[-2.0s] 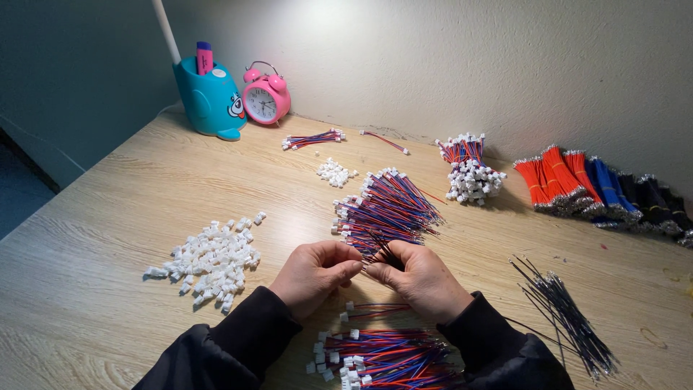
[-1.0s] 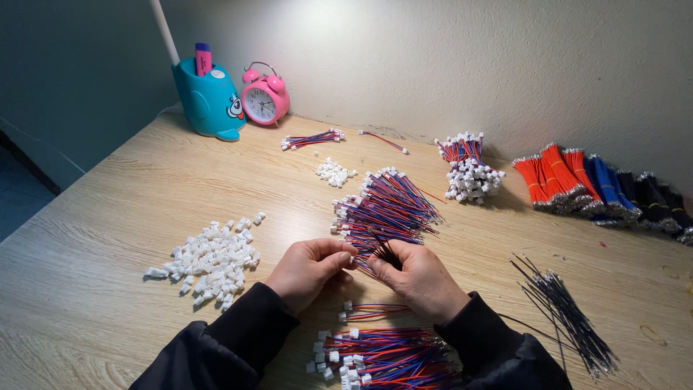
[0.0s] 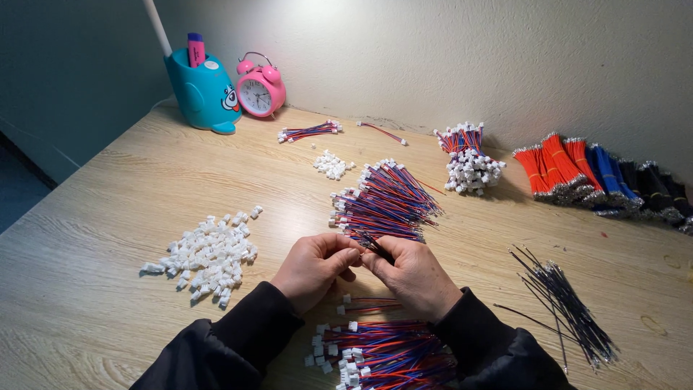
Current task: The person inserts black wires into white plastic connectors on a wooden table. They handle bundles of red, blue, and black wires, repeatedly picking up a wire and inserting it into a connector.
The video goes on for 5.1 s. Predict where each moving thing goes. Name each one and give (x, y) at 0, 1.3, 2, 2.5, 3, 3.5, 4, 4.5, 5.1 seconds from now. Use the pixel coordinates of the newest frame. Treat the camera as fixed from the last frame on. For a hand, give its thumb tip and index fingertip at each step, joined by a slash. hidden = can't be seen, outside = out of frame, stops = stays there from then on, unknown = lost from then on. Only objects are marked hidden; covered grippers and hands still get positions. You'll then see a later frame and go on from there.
bunch of black wires: (381, 251) (380, 247) (379, 255) (385, 251) (386, 250) (387, 250) (383, 251) (402, 224) (380, 249)
white connector with red and blue wires: (367, 309) (372, 304) (371, 277) (368, 271) (365, 265) (365, 262) (365, 261) (378, 266) hidden
white connector with red and blue wires: (372, 299) (372, 299) (372, 299) (372, 299) (372, 299) (372, 299) (372, 299) (384, 292) (364, 259)
left hand: (359, 252)/(364, 255) (352, 305)/(347, 298) (361, 263)/(361, 261) (356, 261)/(359, 258) (350, 257)/(353, 249) (350, 256)/(354, 249) (355, 257)/(359, 251) (364, 305)/(356, 280) (357, 261)/(356, 256)
right hand: (362, 257)/(379, 270) (363, 257)/(376, 268) (361, 266)/(370, 273) (366, 258)/(369, 266) (368, 257)/(379, 267) (369, 256)/(383, 266) (366, 255)/(386, 267) (390, 230)/(381, 236) (366, 258)/(373, 267)

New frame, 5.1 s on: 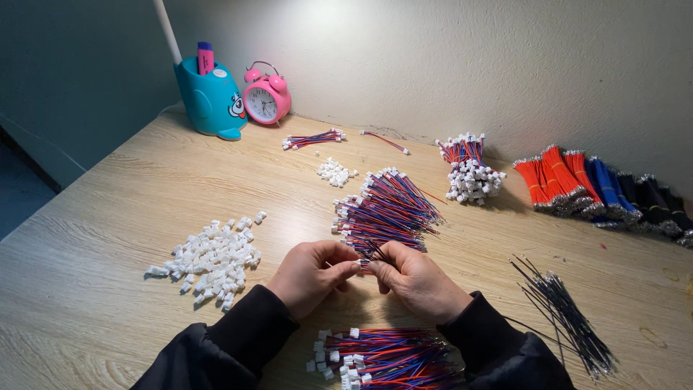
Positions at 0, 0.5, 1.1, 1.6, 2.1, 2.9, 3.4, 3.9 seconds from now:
bunch of black wires: (382, 256) (388, 258) (387, 258) (385, 257) (383, 259) (436, 213) (443, 251) (400, 258)
white connector with red and blue wires: hidden hidden hidden hidden hidden hidden (384, 330) (381, 293)
left hand: (360, 267)/(359, 262) (358, 264)/(361, 262) (354, 263)/(355, 250) (354, 263)/(355, 252) (357, 265)/(358, 249) (363, 323)/(358, 300) (359, 332)/(357, 326) (359, 279)/(362, 273)
right hand: (369, 264)/(375, 274) (368, 264)/(374, 270) (370, 263)/(384, 274) (369, 267)/(376, 273) (366, 266)/(379, 277) (417, 219)/(402, 223) (424, 256)/(412, 255) (388, 266)/(388, 279)

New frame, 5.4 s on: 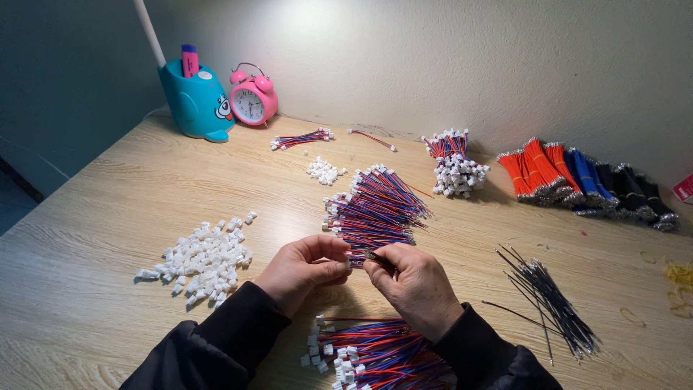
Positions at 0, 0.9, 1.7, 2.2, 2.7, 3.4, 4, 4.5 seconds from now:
white connector with red and blue wires: (352, 319) (352, 319) (357, 319) (366, 302) (366, 289) (365, 283) (359, 268) (359, 268)
left hand: (346, 266)/(345, 248) (348, 272)/(348, 254) (326, 323)/(327, 298) (329, 291)/(335, 284) (352, 272)/(350, 275) (351, 268)/(349, 270) (344, 264)/(347, 254) (347, 269)/(347, 250)
right hand: (367, 264)/(373, 269) (364, 266)/(378, 281) (371, 259)/(376, 262) (365, 272)/(375, 283) (358, 276)/(368, 288) (361, 269)/(368, 278) stops

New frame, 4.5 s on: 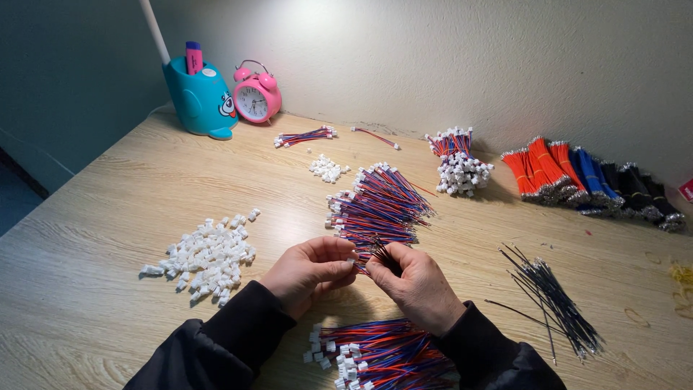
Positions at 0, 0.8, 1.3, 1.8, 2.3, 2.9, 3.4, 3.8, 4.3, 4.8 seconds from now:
bunch of black wires: (387, 258) (385, 260) (386, 260) (372, 254) (374, 265) (372, 267) (383, 262) stops
white connector with red and blue wires: hidden hidden hidden hidden (353, 303) (367, 287) (361, 271) stops
left hand: (350, 267)/(351, 247) (358, 269)/(357, 255) (360, 265)/(358, 250) (328, 323)/(327, 301) (325, 299)/(325, 291) (356, 272)/(355, 273) (349, 266)/(355, 260) stops
right hand: (367, 264)/(376, 275) (368, 267)/(381, 281) (368, 264)/(365, 270) (368, 265)/(376, 278) (367, 276)/(381, 292) (360, 277)/(378, 290) (365, 268)/(369, 277) (367, 267)/(386, 282) (369, 269)/(391, 283) (368, 269)/(392, 284)

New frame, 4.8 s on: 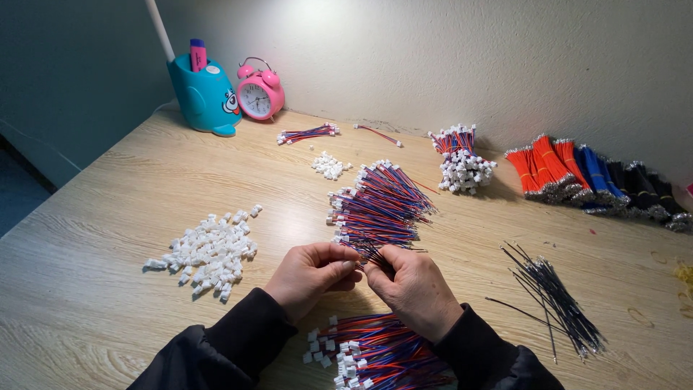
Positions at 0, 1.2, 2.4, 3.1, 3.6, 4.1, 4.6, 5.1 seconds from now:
white connector with red and blue wires: hidden hidden (363, 311) (360, 279) (360, 277) (359, 270) stops
left hand: (354, 264)/(358, 257) (358, 266)/(363, 264) (340, 322)/(337, 314) (353, 272)/(351, 274) (353, 268)/(352, 274) (348, 266)/(352, 260) (349, 268)/(353, 261) (354, 270)/(356, 265)
right hand: (367, 265)/(392, 280) (364, 265)/(384, 280) (373, 260)/(371, 270) (363, 273)/(378, 288) (360, 272)/(368, 280) (365, 266)/(375, 278) (366, 264)/(384, 279) (364, 270)/(380, 282)

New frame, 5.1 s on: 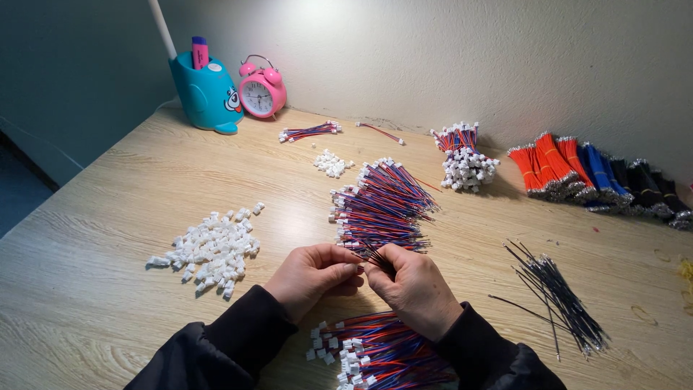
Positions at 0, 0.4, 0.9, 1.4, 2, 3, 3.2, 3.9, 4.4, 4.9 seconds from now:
bunch of black wires: (381, 261) (377, 262) (373, 270) (373, 289) (377, 265) (388, 256) (389, 258) (387, 258) (378, 262) (388, 241)
white connector with red and blue wires: hidden hidden hidden (366, 264) (370, 287) (366, 273) (366, 274) (367, 275) (363, 274) (365, 262)
left hand: (357, 268)/(359, 263) (358, 268)/(362, 265) (343, 257)/(348, 243) (329, 271)/(351, 264) (360, 281)/(363, 277) (351, 260)/(355, 256) (350, 257)/(355, 255) (351, 258)/(358, 256) (356, 264)/(360, 264) (343, 251)/(354, 259)
right hand: (368, 267)/(384, 280) (364, 267)/(381, 280) (368, 281)/(379, 287) (371, 307)/(385, 298) (368, 275)/(379, 287) (367, 260)/(375, 273) (366, 262)/(379, 274) (368, 261)/(383, 276) (363, 264)/(378, 279) (379, 246)/(378, 246)

